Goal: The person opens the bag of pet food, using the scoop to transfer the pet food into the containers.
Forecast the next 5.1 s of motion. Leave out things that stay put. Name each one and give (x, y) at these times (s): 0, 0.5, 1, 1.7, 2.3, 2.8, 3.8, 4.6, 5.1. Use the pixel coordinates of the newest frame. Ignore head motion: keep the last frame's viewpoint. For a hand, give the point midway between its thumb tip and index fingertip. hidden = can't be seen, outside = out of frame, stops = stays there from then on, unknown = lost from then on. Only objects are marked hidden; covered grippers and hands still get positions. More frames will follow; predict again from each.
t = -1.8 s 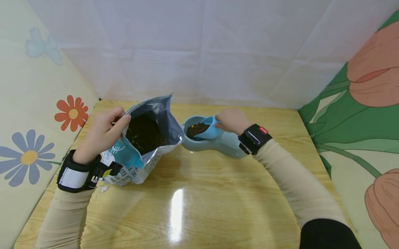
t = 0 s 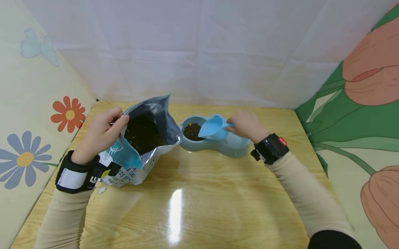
light blue plastic scoop: (216, 129) (217, 130) (218, 130) (222, 127) (217, 129) (199, 129) (163, 133) (151, 135) (149, 129)
right hand: (237, 130) (237, 134) (240, 137) (252, 136) (250, 136) (234, 134) (189, 132) (176, 134) (169, 132)

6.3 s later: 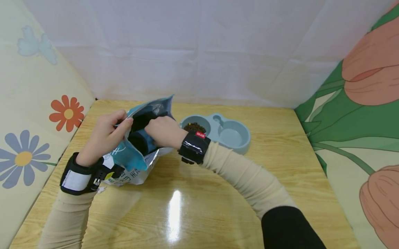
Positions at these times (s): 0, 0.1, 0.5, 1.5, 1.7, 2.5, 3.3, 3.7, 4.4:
light blue plastic scoop: (145, 140) (145, 140) (145, 141) (143, 142) (143, 142) (143, 140) (151, 139) (156, 138) (160, 133)
right hand: (162, 138) (161, 139) (160, 140) (158, 142) (158, 142) (164, 142) (181, 144) (187, 143) (187, 139)

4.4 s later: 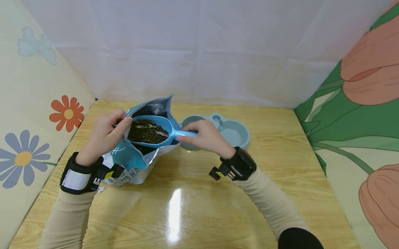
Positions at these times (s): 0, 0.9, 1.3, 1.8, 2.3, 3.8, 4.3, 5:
blue and silver pet food bag: (141, 145) (142, 145) (138, 146) (138, 147) (130, 149) stops
light blue plastic scoop: (160, 132) (165, 129) (164, 129) (168, 126) (167, 126) (220, 129) (234, 132) (239, 136)
left hand: (134, 124) (134, 124) (132, 126) (131, 126) (123, 128) stops
right hand: (187, 138) (197, 135) (197, 137) (204, 134) (203, 135) (247, 140) (259, 144) (263, 143)

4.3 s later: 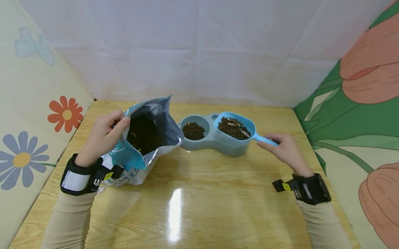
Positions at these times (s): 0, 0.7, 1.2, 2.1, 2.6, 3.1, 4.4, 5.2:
light blue plastic scoop: (241, 130) (245, 134) (241, 134) (253, 129) (251, 130) (250, 132) (251, 146) (277, 160)
right hand: (267, 142) (269, 141) (265, 140) (278, 138) (277, 139) (277, 145) (273, 163) (294, 178)

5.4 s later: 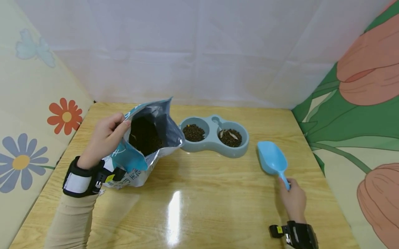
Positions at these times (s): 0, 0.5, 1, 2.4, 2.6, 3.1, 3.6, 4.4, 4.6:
right hand: (292, 179) (290, 180) (286, 180) (263, 160) (252, 158) (232, 157) (215, 149) (189, 145) (190, 145)

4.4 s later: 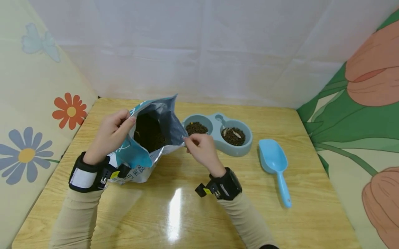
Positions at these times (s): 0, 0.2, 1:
left hand: (139, 123) (140, 124) (133, 112)
right hand: (193, 143) (194, 143) (191, 125)

